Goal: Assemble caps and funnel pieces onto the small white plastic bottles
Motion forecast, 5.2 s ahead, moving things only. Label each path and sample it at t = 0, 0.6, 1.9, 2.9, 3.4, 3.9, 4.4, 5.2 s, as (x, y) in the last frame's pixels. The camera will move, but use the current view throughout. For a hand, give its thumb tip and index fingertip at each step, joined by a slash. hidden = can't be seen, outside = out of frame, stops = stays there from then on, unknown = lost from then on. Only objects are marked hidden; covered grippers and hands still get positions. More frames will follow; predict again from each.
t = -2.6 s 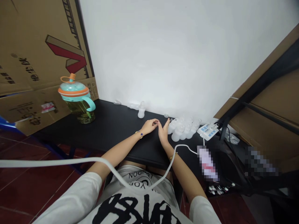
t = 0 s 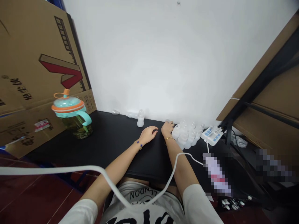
small white plastic bottle: (141, 119) (141, 118) (149, 123) (167, 130) stops
small white plastic bottle: (132, 114) (132, 114) (132, 114) (132, 114) (134, 116) (149, 122) (151, 127) (151, 127)
translucent ring cap: (168, 121) hidden (147, 135) stops
left hand: (157, 131)/(159, 130) (144, 119)/(141, 112) (147, 119)/(150, 123) (147, 120)/(146, 119) (135, 114)/(132, 112) (147, 117)/(148, 117) (155, 124)/(157, 119) (120, 114)/(119, 112)

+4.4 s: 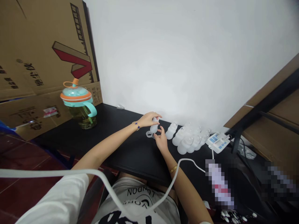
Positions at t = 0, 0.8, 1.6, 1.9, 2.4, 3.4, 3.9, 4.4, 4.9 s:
translucent ring cap: (149, 134) (149, 134) (152, 136) (154, 136) (155, 135) (157, 128) (157, 127) (156, 122) (156, 120)
clear plastic funnel piece: (121, 107) (122, 106) (148, 123) (148, 122) (148, 126) hidden hidden (146, 131) (146, 131)
left hand: (159, 123)/(162, 118) (124, 109)/(124, 107) (149, 126)/(149, 121) (150, 126)/(148, 121) (149, 129)/(147, 125) (159, 133)/(160, 124) (158, 134)/(159, 125) (157, 128)/(158, 119) (154, 120)/(158, 117)
right hand: (155, 134)/(159, 126) (154, 135)/(157, 127) (157, 140)/(155, 133) (157, 139)/(155, 137) (157, 138)/(156, 132) (160, 130)/(160, 127) (160, 130)/(160, 127) (164, 128)/(164, 124) (164, 127)/(163, 125)

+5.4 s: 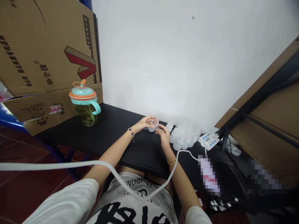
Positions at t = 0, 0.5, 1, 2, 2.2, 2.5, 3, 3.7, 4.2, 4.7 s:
translucent ring cap: (155, 123) (156, 126) (157, 127) (156, 127) (157, 128) (157, 128) (156, 126) (157, 125) (159, 127) (159, 128)
left hand: (155, 128)/(156, 120) (156, 130)/(158, 123) (157, 132)/(159, 125) (157, 133)/(160, 127) (157, 133)/(159, 126) (157, 131)/(159, 125) (156, 130)/(159, 122) (157, 129)/(158, 122) (160, 128)/(159, 126) (159, 126)/(159, 127)
right hand: (156, 129)/(158, 125) (160, 129)/(162, 123) (165, 127)/(163, 123) (159, 127)/(161, 124) (159, 127)/(160, 125) (160, 126)/(160, 125) (160, 126)/(160, 124) (161, 125)/(161, 124) (161, 125)/(160, 126) (161, 125)/(160, 127)

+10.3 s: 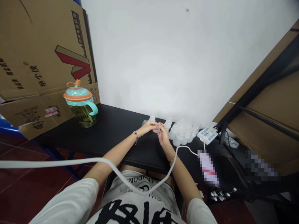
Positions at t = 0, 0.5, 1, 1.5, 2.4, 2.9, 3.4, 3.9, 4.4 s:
left hand: (159, 128)/(160, 128) (160, 128)/(160, 128) (159, 123)/(159, 122) (161, 125)/(158, 127) (159, 128)/(156, 130) (159, 128)/(156, 131) (161, 129)/(160, 133) (160, 130)/(154, 133) (161, 129)/(161, 128)
right hand: (159, 124)/(159, 124) (159, 123)/(159, 124) (158, 123)/(156, 126) (160, 121)/(157, 128) (156, 125)/(156, 128) (155, 126)/(156, 130) (157, 126)/(157, 131) (156, 127)/(156, 131) (157, 126)/(159, 131)

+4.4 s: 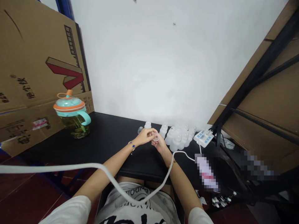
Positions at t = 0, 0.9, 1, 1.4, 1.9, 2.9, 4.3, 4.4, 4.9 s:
translucent ring cap: (156, 137) (156, 137) (157, 137) (156, 136) (155, 136) (155, 136) (152, 129) stops
left hand: (156, 135)/(157, 134) (158, 136)/(155, 135) (158, 136)/(156, 135) (158, 135)/(157, 134) (160, 139)/(158, 136) (158, 141)/(159, 137) (154, 131)/(156, 127) stops
right hand: (153, 132)/(155, 137) (152, 133)/(152, 138) (152, 133)/(152, 138) (153, 130)/(152, 137) (153, 132)/(153, 139) (153, 134)/(154, 138) (154, 129)/(154, 128) stops

